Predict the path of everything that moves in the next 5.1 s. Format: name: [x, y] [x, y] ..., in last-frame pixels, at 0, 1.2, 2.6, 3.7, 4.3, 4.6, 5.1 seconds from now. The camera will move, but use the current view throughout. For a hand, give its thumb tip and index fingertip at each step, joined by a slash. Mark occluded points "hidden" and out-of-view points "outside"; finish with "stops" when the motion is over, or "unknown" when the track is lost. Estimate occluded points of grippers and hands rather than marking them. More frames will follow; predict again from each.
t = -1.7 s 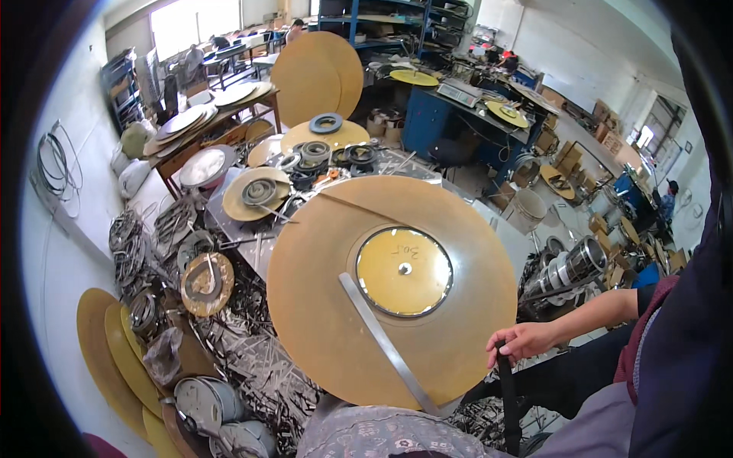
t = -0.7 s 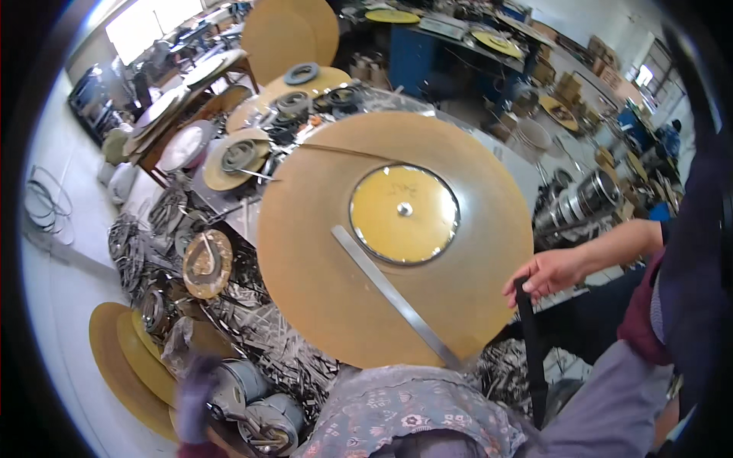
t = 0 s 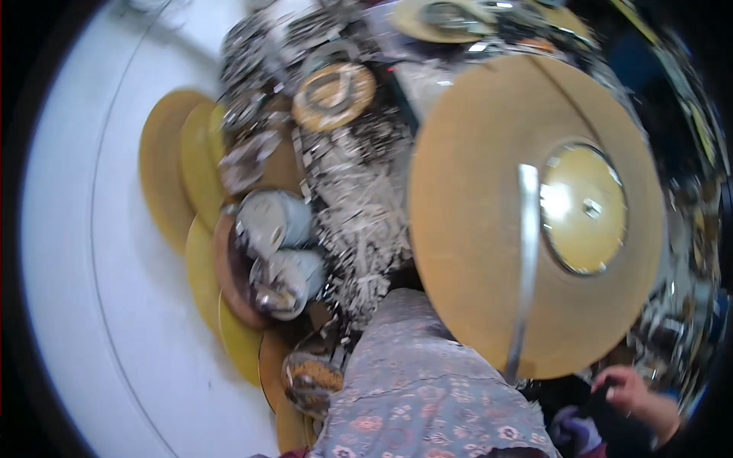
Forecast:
left hand: [337, 397]/[343, 393] [286, 354]/[304, 359] [310, 226]/[313, 236] [410, 227]/[398, 235] [371, 160]/[373, 173] [384, 158]/[387, 169] [459, 124]/[490, 116]
right hand: [578, 416]/[570, 410] [588, 368]/[580, 349] [362, 309]/[365, 304] [420, 252]/[414, 254] [375, 170]/[376, 174] [389, 158]/[396, 153] [497, 369]/[525, 356]

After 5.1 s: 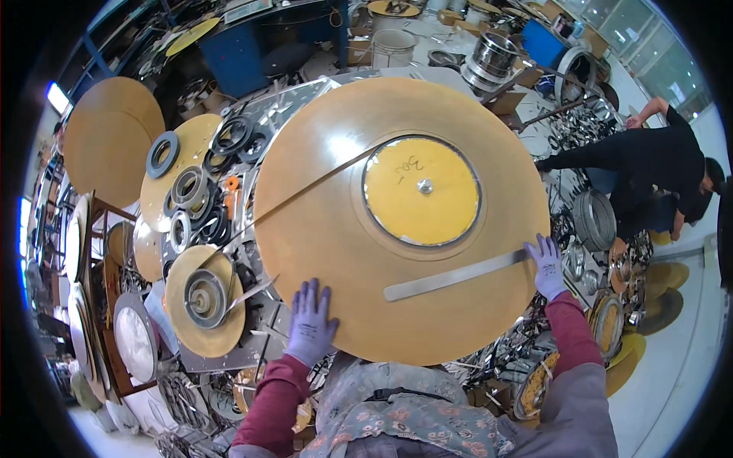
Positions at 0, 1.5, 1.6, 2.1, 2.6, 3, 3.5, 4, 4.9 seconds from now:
long flat metal bar: [460, 275] [402, 247] [412, 234] [489, 213] [482, 228] [510, 227] [496, 243] stops
large tan turntable with yellow hub: [423, 189] [422, 189] [423, 189] [421, 189] [419, 188] [406, 186] [421, 187] stops
left hand: [335, 319]/[325, 287] [350, 275]/[337, 245] [357, 279]/[344, 249] [362, 292]/[342, 265] [342, 288]/[320, 261] [288, 263]/[276, 243] [333, 347]/[336, 328] [356, 330]/[337, 320] [312, 338]/[287, 335]
right hand: [538, 270]/[529, 247] [454, 319]/[453, 297] [460, 311]/[462, 289] [497, 282]/[503, 263] [488, 299]/[496, 282] [512, 276]/[523, 267] [597, 278]/[602, 269] [584, 274]/[590, 266] [581, 303]/[589, 280]

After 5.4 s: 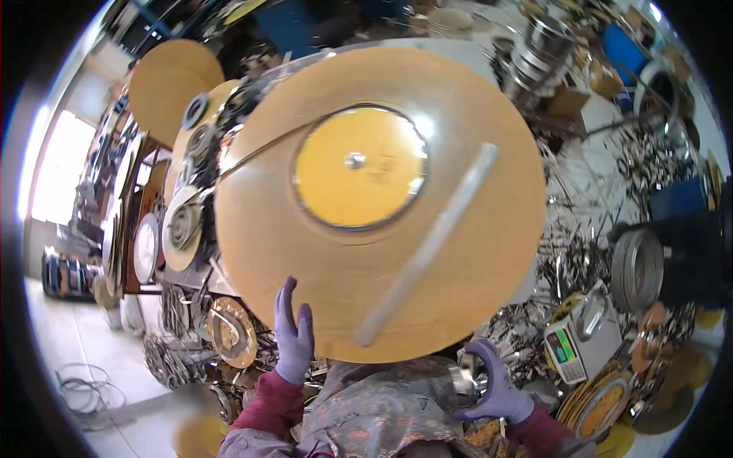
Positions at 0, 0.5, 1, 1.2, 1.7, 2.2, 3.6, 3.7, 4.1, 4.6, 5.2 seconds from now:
small coil of steel strip: [471, 379] [243, 252] [252, 240] stops
shiny metal tube: hidden hidden hidden hidden hidden [464, 383] [282, 274] [277, 271] [490, 327] hidden hidden
left hand: [304, 308]/[290, 283] [174, 319]/[174, 309] [228, 294]/[220, 261] [230, 285]/[232, 268] [205, 257]/[202, 230] [256, 274]/[239, 218] [257, 261]/[245, 209] [255, 258]/[244, 210] [252, 261]/[241, 211] [213, 210]/[219, 200] [213, 302]/[210, 285]
right hand: [457, 416]/[471, 348] [254, 273]/[230, 232] [477, 303]/[498, 288] [487, 356]/[501, 349] [427, 350]/[434, 344] [411, 440]/[434, 428] [285, 317]/[287, 290] [277, 311]/[285, 289] [462, 369]/[482, 360] [480, 327]/[483, 320] [413, 305]/[441, 292]

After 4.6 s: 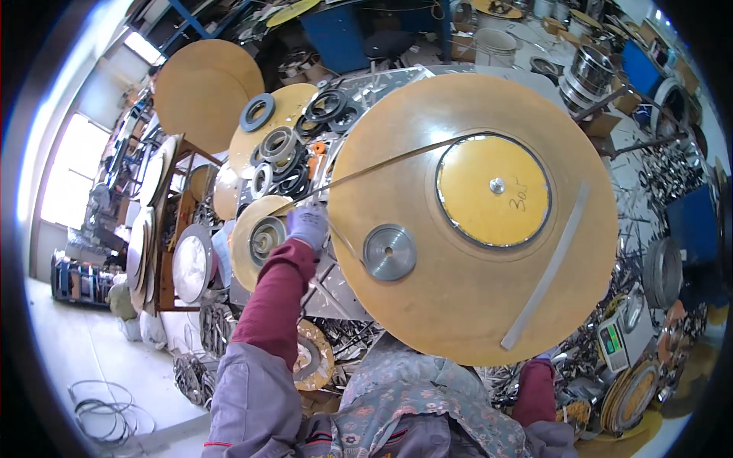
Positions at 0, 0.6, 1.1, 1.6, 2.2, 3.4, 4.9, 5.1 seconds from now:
long flat metal bar: [554, 266] [556, 262] [580, 309] [532, 170] [452, 56] [508, 182] [480, 181] [480, 181]
small coil of steel strip: [388, 252] [388, 252] [388, 252] [388, 252] [389, 251] [380, 188] [412, 202] [414, 203]
thin metal rod with dark handle: [316, 286] [314, 295] [301, 314] [313, 346] [369, 301] [357, 228] [385, 244] [387, 244]
left hand: [316, 222]/[320, 211] [300, 322]/[296, 304] [302, 346]/[292, 337] [317, 383]/[315, 363] [352, 363]/[349, 336] [344, 272]/[349, 261] [369, 281]/[368, 282] [369, 281]/[367, 281]
right hand: [558, 327]/[557, 322] [531, 309]/[554, 296] [549, 321]/[547, 317] [363, 264]/[363, 263] [416, 134]/[421, 135] [519, 249]/[530, 236] [492, 231]/[504, 224] [493, 232]/[507, 222]

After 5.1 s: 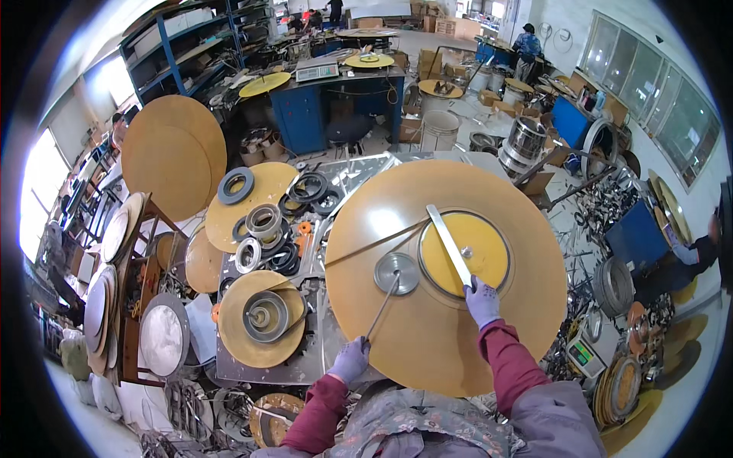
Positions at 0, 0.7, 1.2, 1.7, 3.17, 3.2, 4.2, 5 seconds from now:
long flat metal bar: [451, 248] [452, 245] [451, 247] [451, 248] [448, 249] [448, 249] [447, 254] [237, 288]
small coil of steel strip: [396, 274] [402, 275] [402, 277] [402, 280] [399, 281] [399, 282] [411, 288] [420, 283]
thin metal rod with dark handle: [380, 310] [383, 316] [384, 317] [384, 319] [384, 321] [384, 321] [395, 328] [395, 351]
left hand: [368, 344]/[364, 345] [372, 349]/[367, 348] [370, 352]/[368, 351] [369, 354]/[367, 354] [369, 359]/[366, 358] [368, 359]/[365, 358] [377, 364]/[373, 362] [389, 373]/[385, 369]
right hand: [466, 287]/[475, 278] [471, 284]/[477, 276] [469, 287]/[477, 277] [468, 287]/[476, 277] [468, 290]/[476, 280] [468, 291]/[476, 281] [470, 299]/[477, 287] [273, 275]/[257, 269]

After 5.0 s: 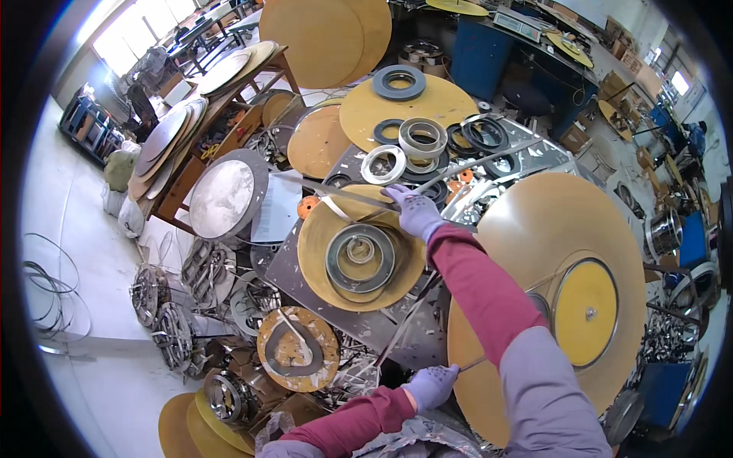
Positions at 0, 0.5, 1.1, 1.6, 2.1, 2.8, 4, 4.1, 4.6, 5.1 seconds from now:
long flat metal bar: [349, 196] [565, 237] [671, 322] [436, 182] [431, 200] [659, 299] [611, 344] [599, 352] [602, 338] [588, 283]
small coil of steel strip: [536, 311] [528, 329] [525, 312] [516, 299] [511, 324] [521, 280] [524, 308] [525, 311] [519, 282] [521, 294]
thin metal rod with dark handle: [472, 364] [486, 361] [485, 337] [475, 333] [479, 358] [483, 310] [481, 332] [483, 334] [476, 308] [482, 319]
left hand: [452, 381]/[450, 374] [441, 383]/[442, 377] [444, 362]/[440, 357] [445, 356]/[441, 351] [447, 382]/[445, 374] [444, 337]/[440, 332] [435, 357]/[434, 352] [435, 359]/[436, 355] [440, 332]/[435, 327] [440, 346]/[435, 342]
right hand: [403, 206]/[386, 188] [588, 250]/[582, 241] [666, 324]/[673, 318] [487, 218]/[484, 212] [461, 205]/[452, 199] [660, 311]/[666, 302] [583, 394]/[595, 385] [573, 397]/[585, 386] [580, 377]/[590, 369] [580, 325]/[583, 320]

